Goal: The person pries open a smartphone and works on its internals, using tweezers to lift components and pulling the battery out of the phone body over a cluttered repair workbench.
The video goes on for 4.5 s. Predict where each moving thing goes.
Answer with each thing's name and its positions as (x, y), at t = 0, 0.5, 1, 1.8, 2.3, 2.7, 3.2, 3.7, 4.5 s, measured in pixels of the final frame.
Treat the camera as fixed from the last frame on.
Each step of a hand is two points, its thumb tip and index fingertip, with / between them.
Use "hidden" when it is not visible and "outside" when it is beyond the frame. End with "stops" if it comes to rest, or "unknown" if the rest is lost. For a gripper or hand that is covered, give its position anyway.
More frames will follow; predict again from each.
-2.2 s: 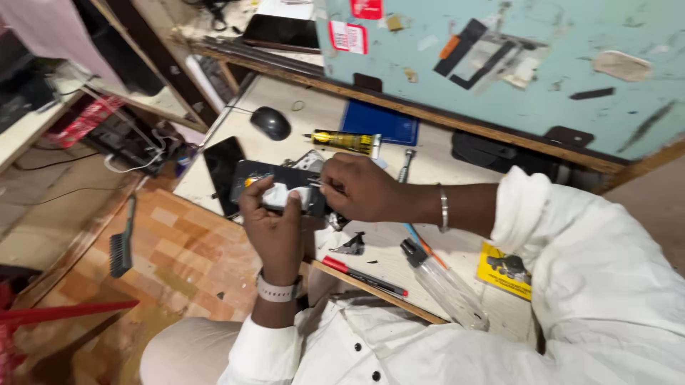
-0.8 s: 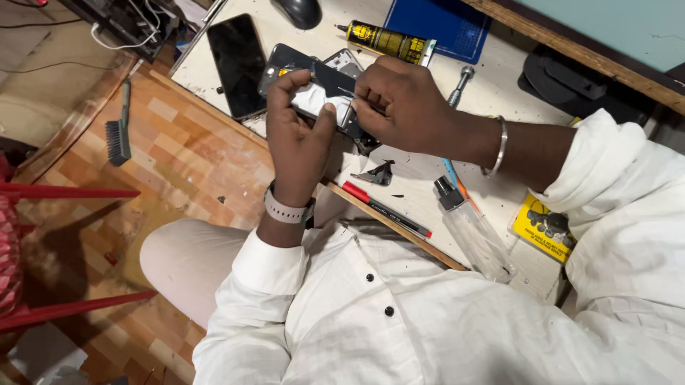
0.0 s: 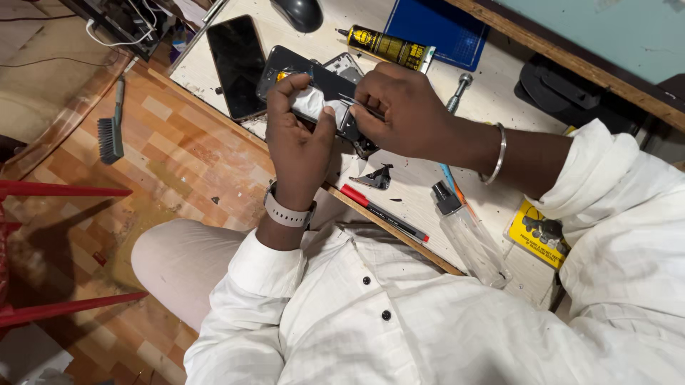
silver battery with yellow tape: (312, 102) (314, 103) (319, 101) (317, 100) (319, 100) (318, 99) (320, 100) (300, 99) (297, 98)
left hand: (329, 112)/(305, 78) (330, 114)/(307, 78) (335, 110)/(312, 75) (331, 108)/(305, 74) (336, 107)/(307, 71) (334, 107)/(303, 70) (335, 110)/(308, 71) (318, 104)/(286, 70) (311, 102)/(281, 69)

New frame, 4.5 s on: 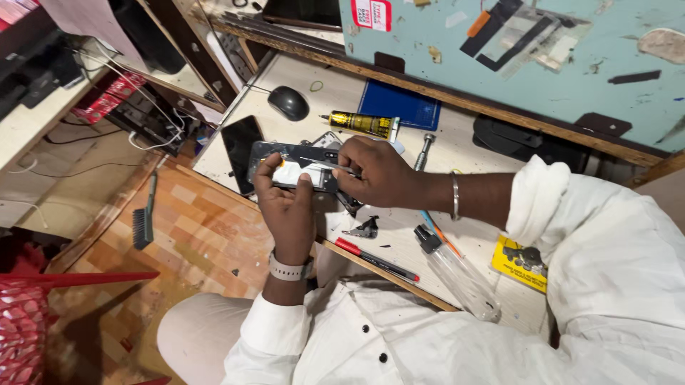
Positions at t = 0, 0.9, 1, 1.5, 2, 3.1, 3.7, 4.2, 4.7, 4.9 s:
black smartphone body: (295, 167) (307, 168) (309, 168) (313, 168) (302, 169) (305, 166) stops
silver battery with yellow tape: (294, 174) (307, 175) (312, 175) (315, 177) (304, 177) (307, 175) (306, 174) (307, 175) (300, 173) (301, 172)
left hand: (306, 176)/(279, 154) (319, 179)/(292, 150) (323, 179)/(296, 147) (326, 180)/(299, 146) (321, 179)/(289, 148) (319, 179)/(291, 147) (319, 179)/(292, 146) (320, 177)/(292, 148) (307, 175)/(246, 155) (308, 177)/(249, 153)

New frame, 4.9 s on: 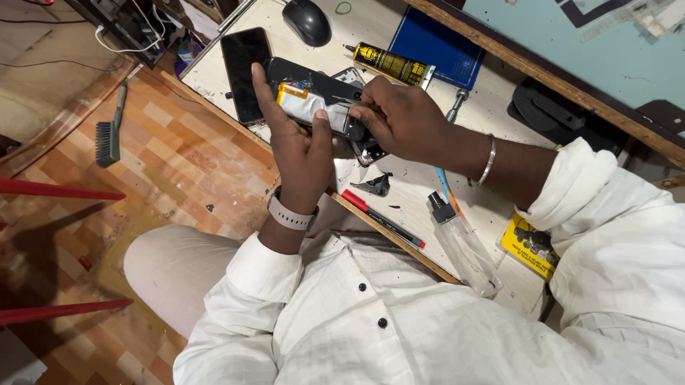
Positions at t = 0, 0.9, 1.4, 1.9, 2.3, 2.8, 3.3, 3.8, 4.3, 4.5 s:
black smartphone body: (317, 97) (327, 97) (329, 98) (333, 109) (331, 108) (335, 109) (334, 115) (333, 111) (326, 113) (327, 113)
silver battery with yellow tape: (312, 108) (328, 110) (331, 113) (337, 123) (335, 122) (338, 124) (338, 128) (337, 125) stops
metal tweezers: (354, 102) (370, 97) (370, 99) (374, 105) (374, 109) (377, 106) (366, 109) (361, 103) stops
left hand: (319, 115)/(256, 71) (311, 107)/(279, 78) (319, 111)/(298, 90) (321, 114)/(306, 91) (318, 115)/(304, 93) (319, 119)/(305, 93) (320, 118)/(307, 95) (319, 113)/(305, 90) (313, 113)/(301, 93) (314, 114)/(299, 94)
right hand: (354, 116)/(370, 105) (364, 109)/(383, 102) (361, 111)/(381, 99) (366, 121)/(372, 103) (366, 124)/(372, 106) (369, 119)/(376, 102) (364, 119)/(375, 107) (358, 115)/(371, 101) (355, 116)/(366, 105) (361, 120)/(369, 108)

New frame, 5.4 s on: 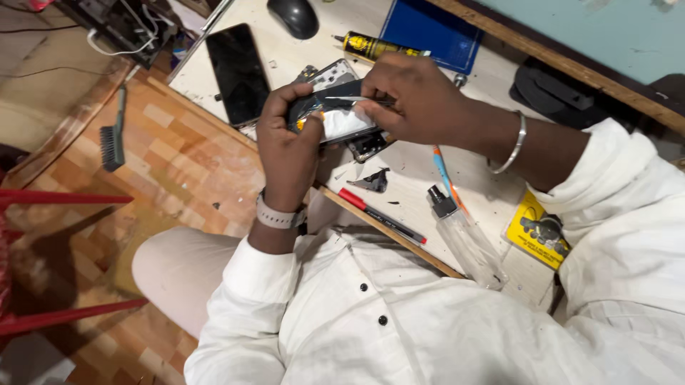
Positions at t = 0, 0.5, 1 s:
metal tweezers: (361, 99) (366, 96) (379, 80)
right hand: (363, 112)/(373, 98) (363, 114)/(371, 88) (366, 126)/(363, 83)

